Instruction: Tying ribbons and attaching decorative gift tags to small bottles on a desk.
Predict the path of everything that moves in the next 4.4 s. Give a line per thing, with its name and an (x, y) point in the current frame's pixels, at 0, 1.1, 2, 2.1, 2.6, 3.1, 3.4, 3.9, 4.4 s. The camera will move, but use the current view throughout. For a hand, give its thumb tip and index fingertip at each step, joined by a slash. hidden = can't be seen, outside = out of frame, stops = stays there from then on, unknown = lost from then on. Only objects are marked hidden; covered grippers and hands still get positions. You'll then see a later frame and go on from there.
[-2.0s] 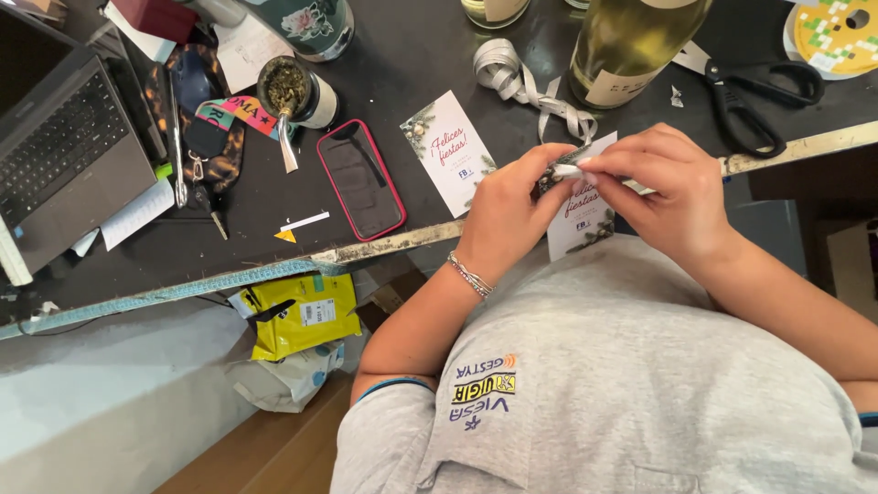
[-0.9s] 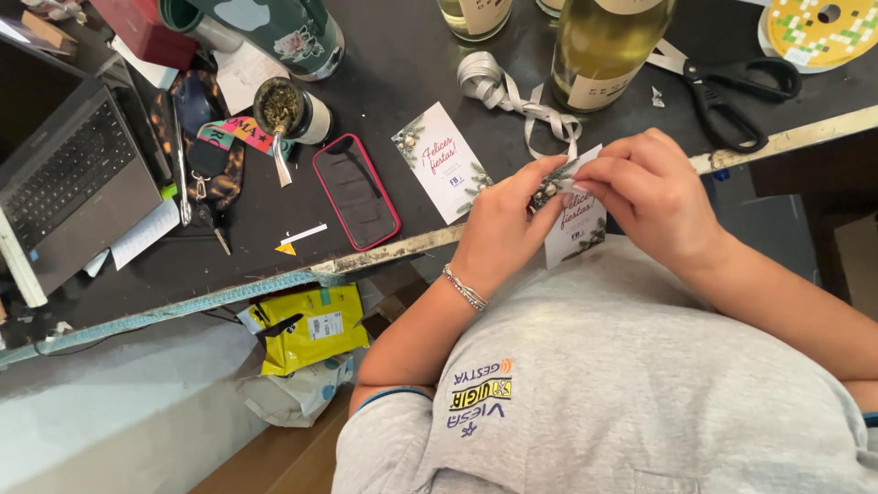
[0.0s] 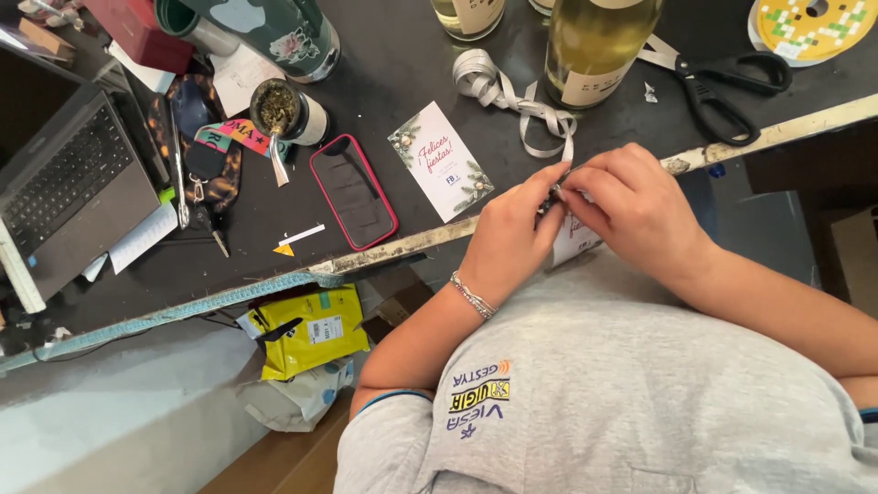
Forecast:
white Felices fiestas gift tag: (572, 233) (576, 227) (547, 201) (547, 185) (524, 174) (527, 174) (518, 180) (487, 158) (385, 120)
silver ribbon: (508, 96) (522, 91) (512, 97) (511, 91) (514, 97) (503, 93) (506, 97) (497, 96) (426, 112)
left hand: (562, 204)/(569, 164) (537, 164)/(550, 155) (547, 169)/(502, 100) (545, 148)/(527, 106) (510, 119)/(508, 120) (514, 130)/(513, 136) (512, 133)/(511, 134) (449, 120)/(454, 124) (353, 134)/(345, 137)
right hand: (565, 188)/(569, 180) (576, 183)/(578, 166) (568, 147)/(563, 123) (575, 140)/(562, 116) outside unknown

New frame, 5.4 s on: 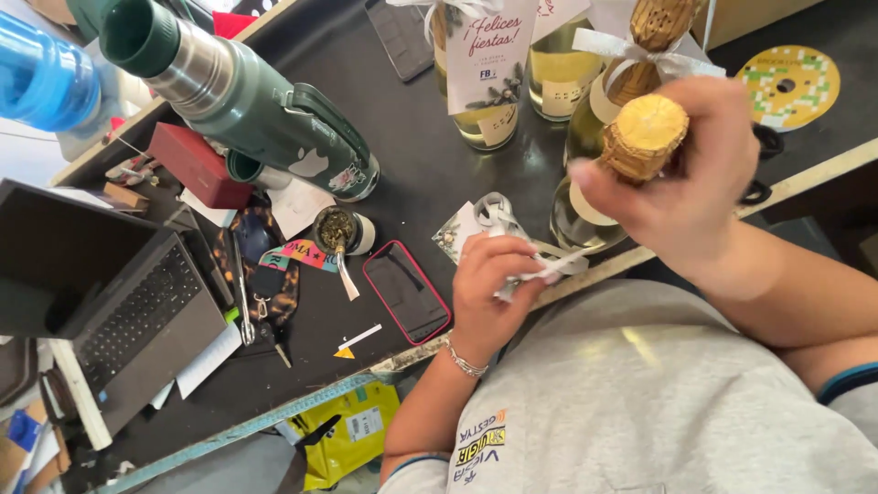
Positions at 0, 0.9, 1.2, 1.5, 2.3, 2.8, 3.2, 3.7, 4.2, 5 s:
white Felices fiestas gift tag: (549, 272) (567, 246) (574, 237) (582, 250) (679, 168) (681, 176) (675, 184) (687, 178) (676, 195) hidden
silver ribbon: (502, 224) (730, 245) (679, 178) (663, 209) (624, 233) (616, 231) (621, 234) (611, 229) (616, 234) (619, 211)
sparkling wine bottle with gold foil: (606, 178) (632, 187) (641, 190) stops
left hand: (549, 274)/(540, 272) (764, 162)/(784, 182) (741, 61)/(698, 64) (536, 150)/(583, 130) (643, 297)/(629, 234) (632, 277)/(641, 273) (631, 279)/(627, 278) (631, 290)/(612, 279) (615, 254)/(606, 252) (632, 234)/(601, 216)
right hand: (590, 169)/(661, 117) (667, 218)/(681, 220) (656, 209)/(681, 173) (640, 217)/(663, 208) (644, 255)/(638, 245) (599, 254)/(625, 268) (658, 259)/(646, 250) (612, 266)/(618, 257) (631, 317)/(633, 309) (623, 269)/(646, 216)

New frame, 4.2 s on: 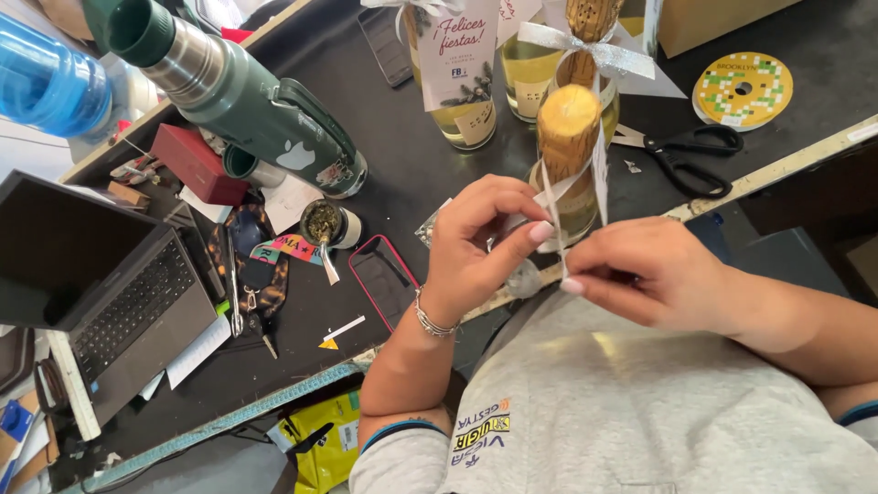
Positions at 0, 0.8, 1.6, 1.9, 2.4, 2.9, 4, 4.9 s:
silver ribbon: (551, 209) (559, 190) (566, 187) (558, 191) (565, 182) (591, 191) (600, 203) (551, 189)
left hand: (547, 224)/(540, 223) (565, 209)/(539, 194) (552, 206)/(548, 202) (558, 207)/(544, 199) (565, 211)/(545, 199) (564, 213)/(538, 202) (577, 207)/(599, 191) (543, 215)/(519, 188)
right hand: (568, 287)/(572, 280) (568, 248)/(585, 196) (593, 166)/(597, 175) (582, 177)/(560, 163) (593, 187)/(574, 183) (645, 210)/(655, 203) (691, 296)/(635, 272) (582, 167)/(571, 164)

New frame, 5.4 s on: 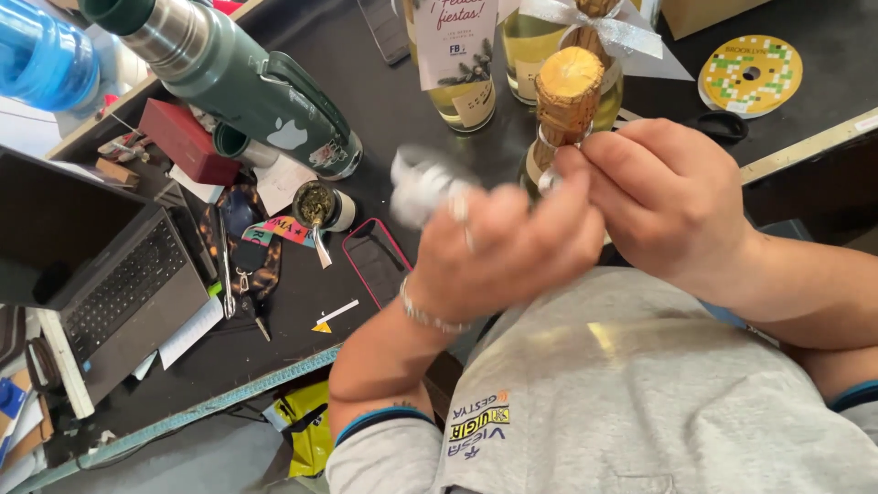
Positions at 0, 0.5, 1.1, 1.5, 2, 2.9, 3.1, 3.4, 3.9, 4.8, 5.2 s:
silver ribbon: (432, 189) (561, 248) (521, 229) (559, 165) (557, 168) (559, 169) (561, 173) (562, 174) (568, 160) (583, 168) (590, 163)
left hand: (566, 214)/(578, 212) (550, 166)/(571, 176) (564, 143)/(535, 138) (561, 160)/(554, 143) (562, 180)/(552, 150) (536, 168)/(558, 162) (560, 174)/(560, 165) (565, 174)/(559, 170) (537, 173)/(563, 155) (557, 169)/(573, 166) (567, 176)/(579, 161)
right hand: (595, 167)/(583, 166) (592, 149)/(580, 153) (563, 154)/(581, 154) (565, 153)/(578, 147) (565, 159)/(574, 148) (592, 145)/(586, 147) (600, 147)/(583, 153) (585, 150)/(580, 147) (583, 148)/(584, 143) (589, 168)/(609, 157) (584, 169)/(589, 150)

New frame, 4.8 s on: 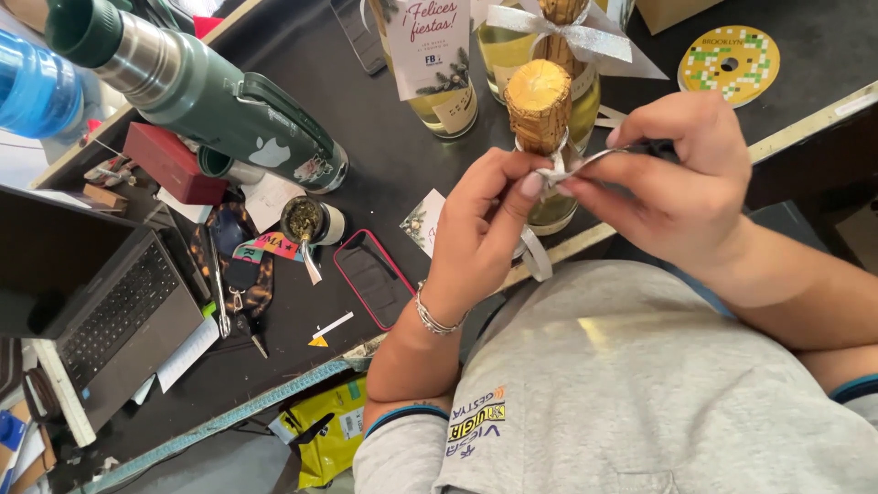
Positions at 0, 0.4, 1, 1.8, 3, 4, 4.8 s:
silver ribbon: (560, 174) (567, 168) (556, 186) (544, 180) (540, 161) (543, 162) (570, 151)
left hand: (532, 178)/(550, 172) (544, 183)/(555, 167) (503, 177)/(540, 168) (462, 148)/(483, 132) (547, 163)/(481, 82) (555, 162)/(520, 113) (558, 165)/(503, 111)
right hand: (566, 174)/(585, 162) (562, 173)/(566, 154) (597, 141)/(585, 153) (643, 137)/(632, 147) (577, 152)/(585, 154) (578, 144)/(577, 141) (609, 151)/(609, 138)

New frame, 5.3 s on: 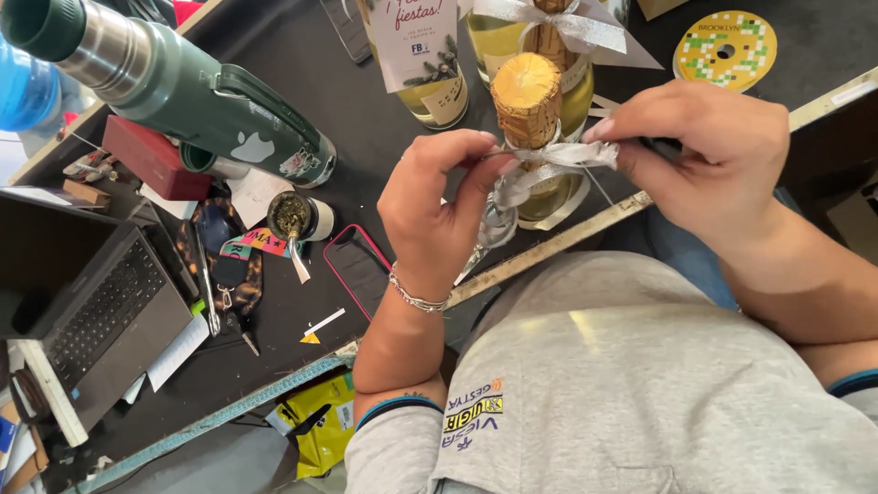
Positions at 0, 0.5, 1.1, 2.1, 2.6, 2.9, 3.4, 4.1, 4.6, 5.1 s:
silver ribbon: (546, 162) (533, 167) (534, 172) (529, 173) (513, 181) (510, 184) (509, 193) (456, 193) (447, 172) (437, 234)
black-handled scissors: (656, 140) (656, 140) (656, 140) (660, 128) (662, 159) (718, 184) (606, 249) (706, 209) (669, 151) (677, 135)
left hand: (499, 154)/(486, 146) (487, 157)/(444, 165) (475, 182)/(416, 175) (496, 197)/(491, 212) (514, 213)/(505, 207) (513, 215)/(501, 209) (518, 222)/(508, 220) (456, 180)/(451, 179) (465, 180)/(444, 160) (574, 203)/(505, 130)
right hand: (601, 133)/(609, 130) (604, 142)/(612, 134) (602, 172)/(632, 99) (666, 150)/(664, 109) (672, 188)/(668, 137) (732, 236)/(735, 148) (609, 291)/(602, 229) (673, 224)/(700, 184) (695, 174)/(669, 144) (698, 153)/(681, 139)

